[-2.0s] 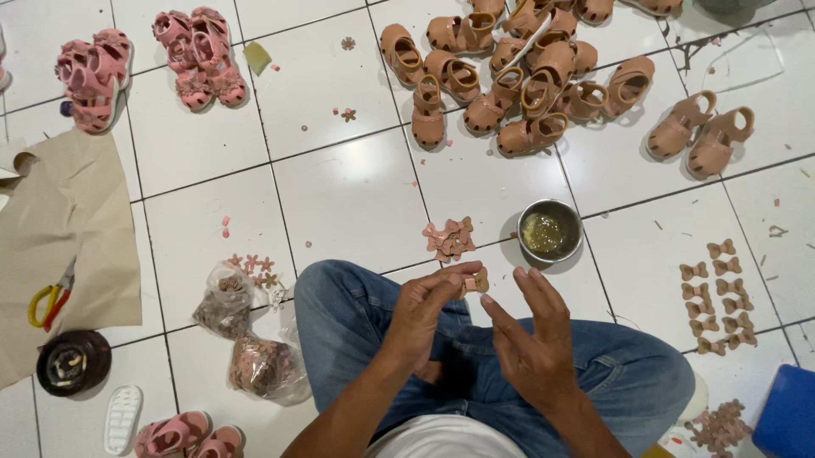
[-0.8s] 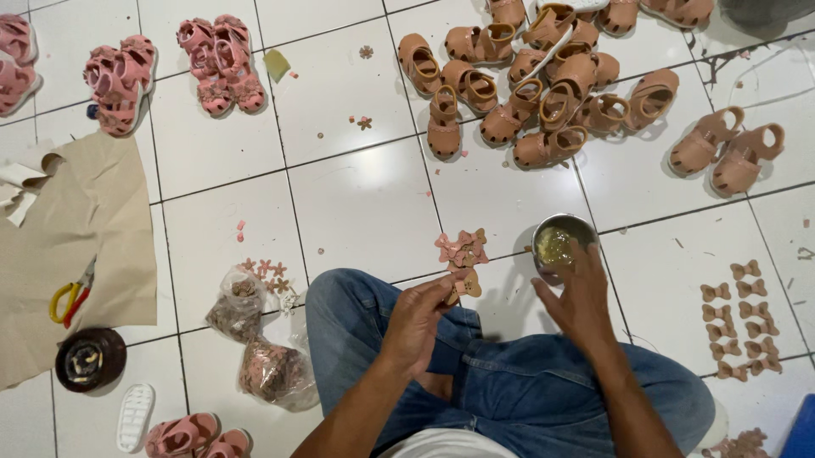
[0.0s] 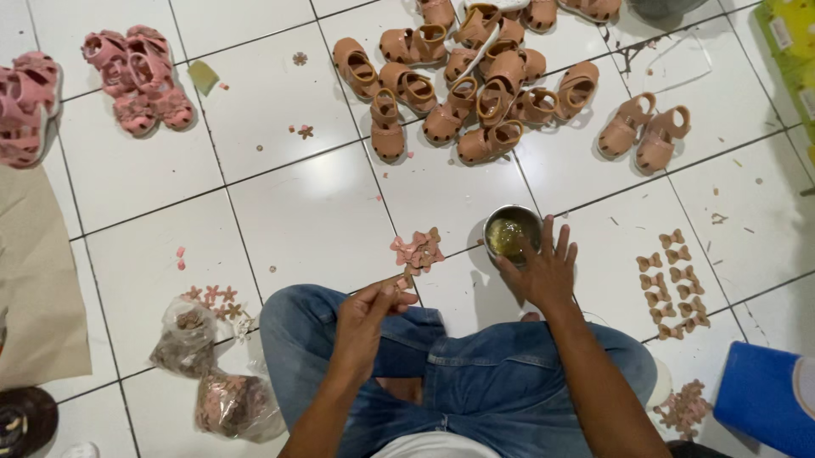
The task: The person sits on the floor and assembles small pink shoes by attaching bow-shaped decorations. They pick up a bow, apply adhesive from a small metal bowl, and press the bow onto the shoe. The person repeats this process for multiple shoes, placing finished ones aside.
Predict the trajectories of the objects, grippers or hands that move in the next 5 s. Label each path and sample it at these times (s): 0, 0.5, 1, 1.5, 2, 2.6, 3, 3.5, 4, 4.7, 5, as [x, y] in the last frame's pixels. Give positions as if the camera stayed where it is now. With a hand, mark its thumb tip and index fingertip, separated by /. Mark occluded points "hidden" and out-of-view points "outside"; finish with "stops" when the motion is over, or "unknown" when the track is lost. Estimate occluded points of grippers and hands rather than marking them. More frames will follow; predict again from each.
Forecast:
small pink-tan bow: [402, 282] [403, 282] [412, 282] [413, 284] [414, 278] [415, 275] [410, 275] [408, 276] [463, 297] [633, 251] [635, 250]
left hand: [390, 285]/[406, 279] [384, 284]/[400, 282] [406, 290]/[419, 277] [405, 284]/[421, 276] [397, 282]/[415, 284] [402, 283]/[416, 273] [398, 285]/[416, 275] [391, 277]/[410, 273] [444, 297]/[461, 295] [406, 309]/[407, 309] [406, 304]/[410, 322]
right hand: [495, 259]/[518, 232] [493, 260]/[509, 253] [438, 310]/[415, 287] [445, 318]/[427, 294] [481, 275]/[488, 250] [458, 290]/[450, 270] [436, 305]/[411, 282] [437, 312]/[420, 287] [484, 287]/[482, 263] [642, 243]/[651, 231] [650, 245]/[664, 231]

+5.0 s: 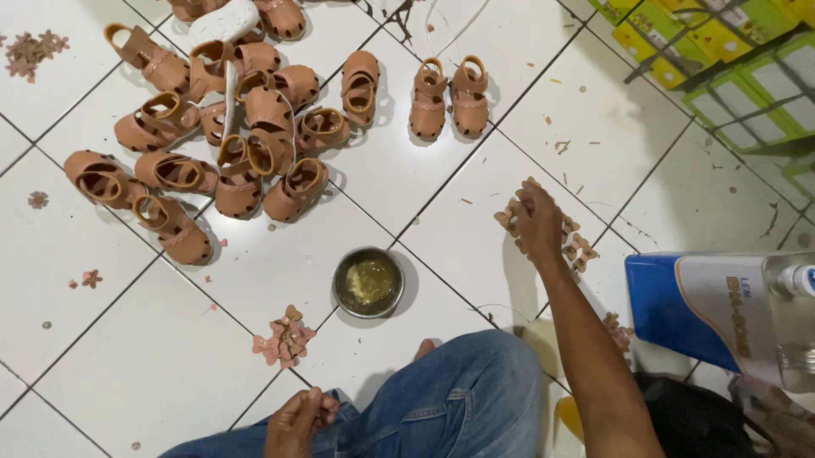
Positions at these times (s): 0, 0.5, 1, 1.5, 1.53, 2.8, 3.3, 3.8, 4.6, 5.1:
small pink-tan bow: hidden hidden hidden [287, 351] [287, 351] [245, 405] [257, 394] [255, 397] [274, 435] [267, 444]
left hand: [316, 388]/[330, 403] [316, 391]/[336, 396] [321, 387]/[331, 404] [291, 394]/[305, 387] [293, 388]/[306, 382] [223, 413]/[242, 409] [237, 404]/[247, 387] [231, 411]/[258, 392] [245, 448]/[277, 426] outside/[274, 428]
right hand: [517, 203]/[524, 182] [521, 200]/[529, 173] [526, 219]/[531, 198] [297, 341]/[280, 311] [292, 344]/[276, 313] [266, 327]/[247, 278] [319, 300]/[315, 270] [354, 313]/[368, 275] [290, 423]/[275, 382] [305, 452]/outside

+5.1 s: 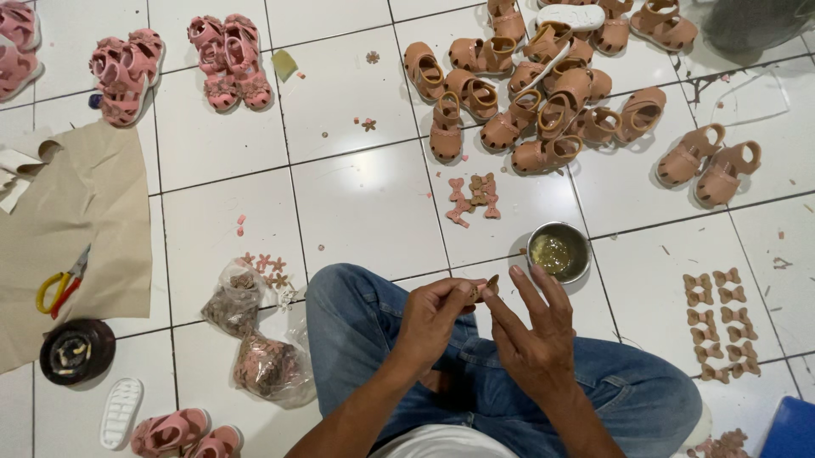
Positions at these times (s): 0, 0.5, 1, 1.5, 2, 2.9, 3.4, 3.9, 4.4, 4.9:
small pink-tan bow: [484, 288] [483, 287] [490, 297] [483, 291] [479, 292] [467, 284] [474, 293] [458, 277] [449, 269] [469, 268]
left hand: [469, 285]/[486, 284] [466, 282]/[484, 282] [473, 288]/[494, 286] [465, 283]/[489, 284] [464, 283]/[487, 282] [453, 276]/[473, 273] [459, 279]/[481, 277] [445, 275]/[461, 272] [431, 271]/[446, 272] [451, 272]/[463, 274]
right hand: [496, 313]/[484, 291] [516, 308]/[524, 283] [514, 302]/[525, 271] [502, 323]/[489, 298] [500, 316]/[486, 290] [531, 280]/[540, 276] [513, 290]/[494, 262] [542, 269]/[561, 244] [528, 276]/[546, 267] [497, 307]/[494, 282]

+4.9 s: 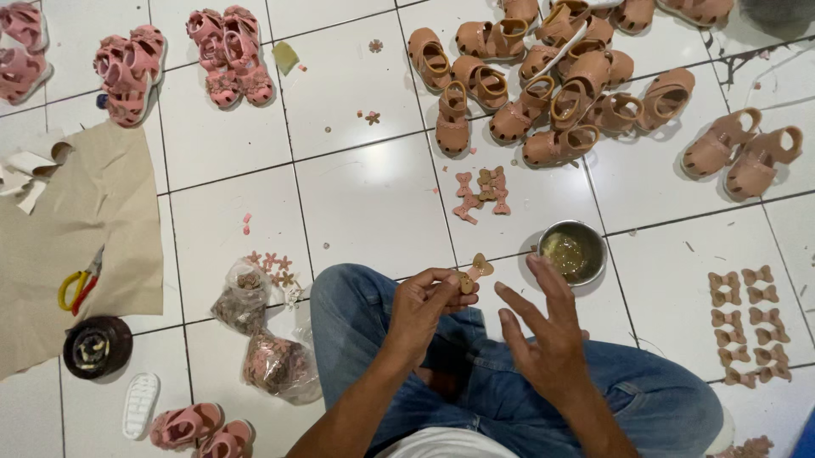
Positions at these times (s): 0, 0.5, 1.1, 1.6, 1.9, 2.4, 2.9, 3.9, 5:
small pink-tan bow: [474, 272] [482, 278] [486, 280] [478, 284] [476, 284] [466, 283] [476, 283] [548, 308] [722, 262]
left hand: [454, 277]/[468, 278] [464, 286]/[476, 279] [464, 286]/[478, 282] [458, 286]/[471, 282] [457, 286]/[469, 287] [448, 286]/[461, 284] [458, 292]/[469, 291] [521, 315]/[527, 297] [452, 292]/[453, 298]
right hand: [504, 314]/[499, 289] [491, 309]/[474, 285] [494, 314]/[473, 289] [550, 283]/[561, 265] [536, 281]/[549, 260] [542, 284]/[562, 272] [491, 316]/[469, 289] [578, 310]/[580, 293] [740, 260]/[742, 250]

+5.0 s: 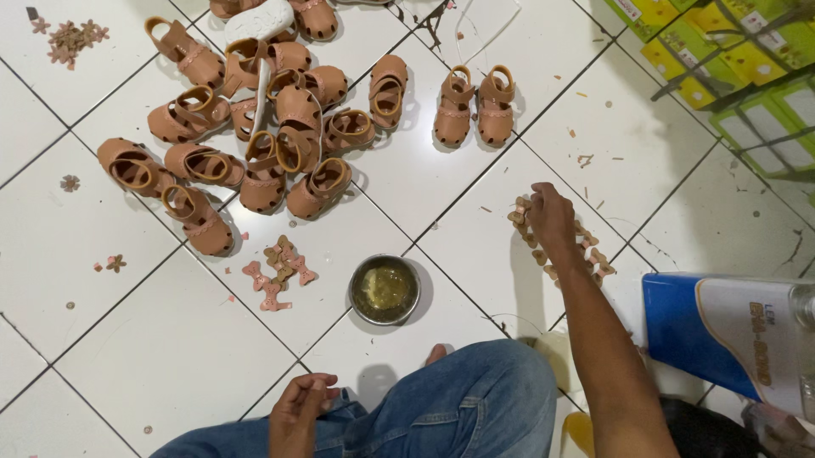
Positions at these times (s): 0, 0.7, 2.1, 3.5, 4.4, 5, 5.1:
small pink-tan bow: hidden hidden hidden hidden [279, 261] [317, 327] [315, 338]
left hand: [318, 381]/[326, 381] [366, 368]/[372, 365] [471, 244]/[489, 215] [369, 331]/[368, 340] [246, 380]/[264, 403] [276, 366]/[292, 344] [283, 363]/[304, 342]
right hand: [534, 194]/[532, 183] [532, 245]/[533, 238] [493, 266]/[510, 243] [485, 252]/[498, 245] [306, 287]/[280, 254] [322, 323]/[329, 285] [324, 332]/[328, 292]

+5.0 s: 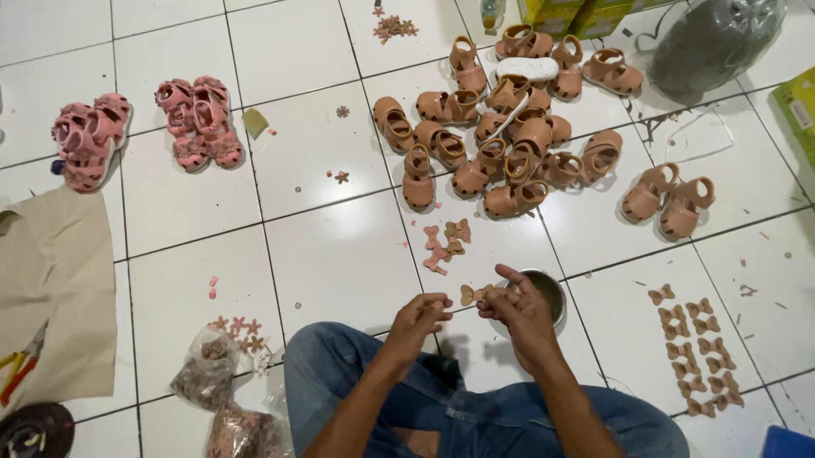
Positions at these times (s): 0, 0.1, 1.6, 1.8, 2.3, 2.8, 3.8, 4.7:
small pink-tan bow: [476, 295] [474, 302] [444, 330] [463, 341] [479, 345] [478, 344] [477, 352] [477, 343]
left hand: [439, 305]/[447, 298] [448, 305]/[458, 301] [432, 327]/[441, 324] [446, 330]/[462, 336] [462, 342]/[477, 348] [462, 341]/[476, 344] [467, 352]/[477, 351] [463, 350]/[475, 342]
right hand: [490, 293]/[497, 271] [490, 300]/[495, 275] [499, 330]/[502, 323] [477, 338]/[484, 308] [495, 343]/[507, 306] [492, 358]/[510, 321] [485, 351]/[503, 307] [491, 368]/[476, 346]

